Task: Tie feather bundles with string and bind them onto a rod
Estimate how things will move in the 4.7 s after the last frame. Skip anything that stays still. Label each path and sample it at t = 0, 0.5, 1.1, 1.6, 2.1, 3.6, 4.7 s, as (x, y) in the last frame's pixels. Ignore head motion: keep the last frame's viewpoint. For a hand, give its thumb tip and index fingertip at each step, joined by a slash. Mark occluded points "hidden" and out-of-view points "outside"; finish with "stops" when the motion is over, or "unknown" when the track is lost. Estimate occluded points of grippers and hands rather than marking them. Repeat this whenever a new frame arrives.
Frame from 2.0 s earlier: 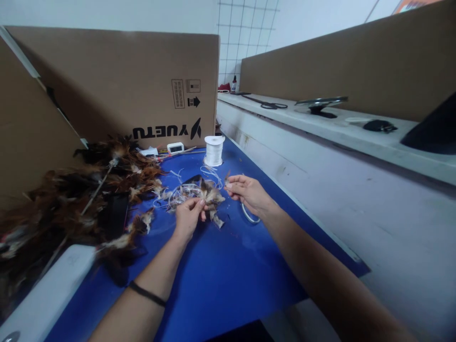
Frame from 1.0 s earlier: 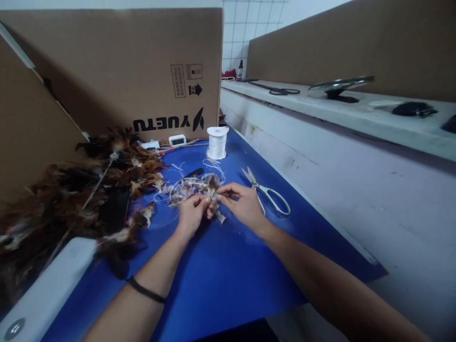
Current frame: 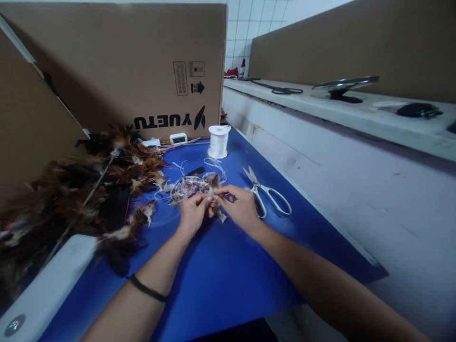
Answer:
small brown and cream feather bundle: (212, 190) (214, 190) (216, 190) (215, 188) (208, 185) (186, 177) (182, 175)
tangle of string and feather scraps: (187, 186) (187, 186) (187, 186) (187, 186) (187, 186) (200, 185) (218, 181)
left hand: (213, 197)/(214, 203) (210, 196)/(210, 203) (212, 197)/(210, 204) (211, 196)/(209, 203) (203, 192)/(201, 198) (189, 187)/(189, 190) (184, 184)/(184, 187)
right hand: (217, 195)/(216, 194) (252, 192)/(257, 185) (258, 195)/(264, 182) (264, 190)/(265, 179) (233, 198)/(230, 193) (203, 196)/(202, 185) (201, 195)/(197, 189)

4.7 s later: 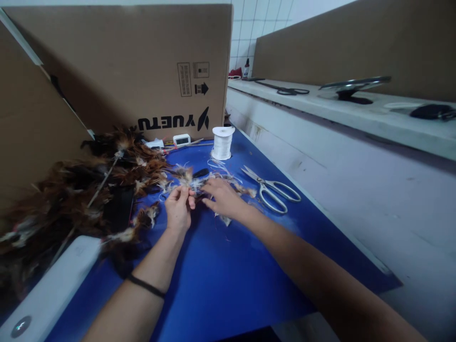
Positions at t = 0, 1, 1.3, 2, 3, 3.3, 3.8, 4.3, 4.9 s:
small brown and cream feather bundle: (186, 178) (189, 179) (192, 179) (193, 179) (191, 178) (192, 180) (193, 180) (180, 177) (169, 177)
left hand: (188, 186)/(188, 189) (190, 187)/(189, 191) (192, 188)/(191, 192) (193, 188)/(192, 192) (192, 187)/(191, 191) (192, 188)/(191, 192) (193, 188)/(192, 193) (184, 186)/(182, 189) (173, 184)/(175, 188)
right hand: (205, 197)/(201, 191) (226, 207)/(221, 208) (225, 213)/(224, 217) (242, 194)/(233, 188) (249, 194)/(243, 194) (246, 189)/(244, 192) (243, 189)/(240, 187) (241, 211)/(240, 213) (226, 187)/(218, 183)

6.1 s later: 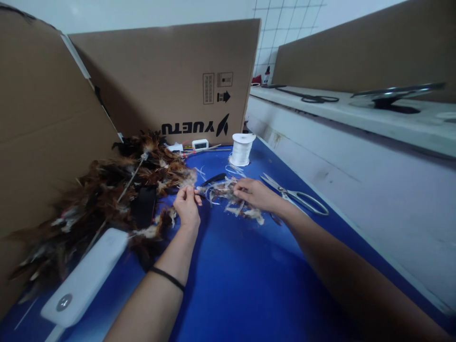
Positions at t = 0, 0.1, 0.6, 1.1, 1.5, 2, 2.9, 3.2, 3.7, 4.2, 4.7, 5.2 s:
small brown and cream feather bundle: (189, 179) (191, 179) (197, 178) (203, 179) (223, 187) (234, 192) (237, 203) stops
tangle of string and feather scraps: (228, 193) (230, 193) (240, 191) stops
left hand: (192, 185)/(193, 189) (194, 185)/(195, 189) (199, 186)/(199, 189) (205, 187)/(204, 191) (221, 195)/(221, 201) (230, 201)/(229, 209) (234, 205)/(235, 214) stops
right hand: (237, 192)/(236, 197) (244, 195)/(242, 200) (264, 204)/(252, 203) (251, 223)/(251, 227) (253, 210)/(251, 214) (250, 205)/(242, 204) (250, 207)/(248, 210) (249, 209)/(249, 211) (247, 208)/(248, 213) (245, 208)/(243, 210) stops

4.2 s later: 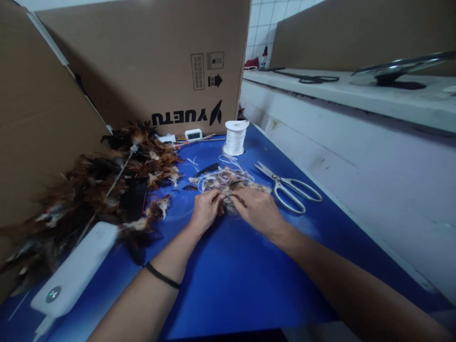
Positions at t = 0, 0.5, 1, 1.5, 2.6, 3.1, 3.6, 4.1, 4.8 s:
small brown and cream feather bundle: (227, 194) (227, 193) (228, 193) (229, 194) (236, 193) (239, 196) stops
left hand: (224, 196)/(224, 204) (225, 196)/(225, 204) (225, 196)/(226, 204) (226, 196)/(225, 205) (230, 197)/(228, 208) (231, 204)/(227, 214) (232, 203)/(233, 208) (235, 206)/(235, 205) (233, 202)/(234, 210)
right hand: (235, 197)/(234, 199) (233, 196)/(230, 198) (233, 195)/(230, 199) (234, 194)/(232, 198) (229, 201)/(230, 198) (231, 207)/(228, 204) (231, 205)/(233, 202) stops

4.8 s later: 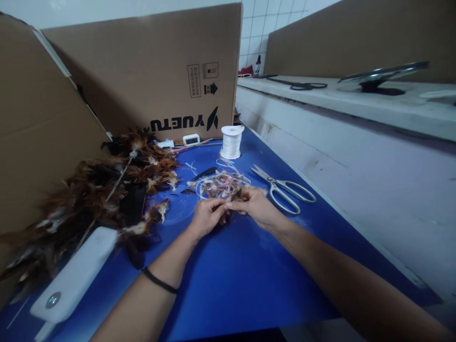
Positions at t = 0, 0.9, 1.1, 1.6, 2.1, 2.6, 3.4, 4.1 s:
small brown and cream feather bundle: (237, 197) (228, 191) (221, 185) (214, 181) (224, 187) (226, 189) (224, 190) (210, 181)
left hand: (230, 204)/(231, 212) (222, 197)/(223, 205) (215, 193)/(217, 199) (211, 191)/(213, 196) (220, 195)/(219, 204) (222, 197)/(221, 206) (220, 196)/(220, 204) (209, 189)/(211, 193)
right hand: (228, 205)/(229, 202) (227, 208)/(225, 209) (232, 202)/(230, 204) stops

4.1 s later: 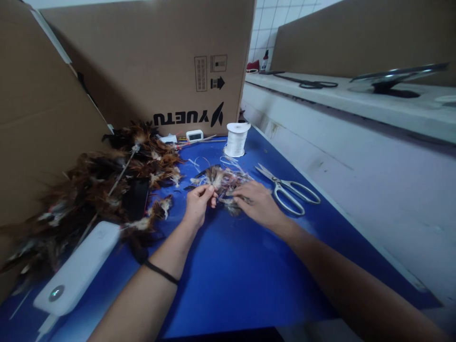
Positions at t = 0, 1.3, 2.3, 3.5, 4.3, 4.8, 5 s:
small brown and cream feather bundle: (216, 179) (212, 176) (226, 184) (236, 194) (236, 194) (215, 178) (231, 189)
left hand: (214, 187)/(216, 191) (211, 185)/(212, 189) (219, 191)/(220, 197) (228, 200)/(228, 208) (228, 200)/(226, 206) (216, 189)/(217, 194) (226, 197)/(224, 203)
right hand: (238, 198)/(232, 195) (247, 192)/(240, 187) (240, 194)/(238, 191) (236, 199)/(239, 201) (248, 186)/(241, 185) (252, 188)/(246, 177) (239, 198)/(234, 172)

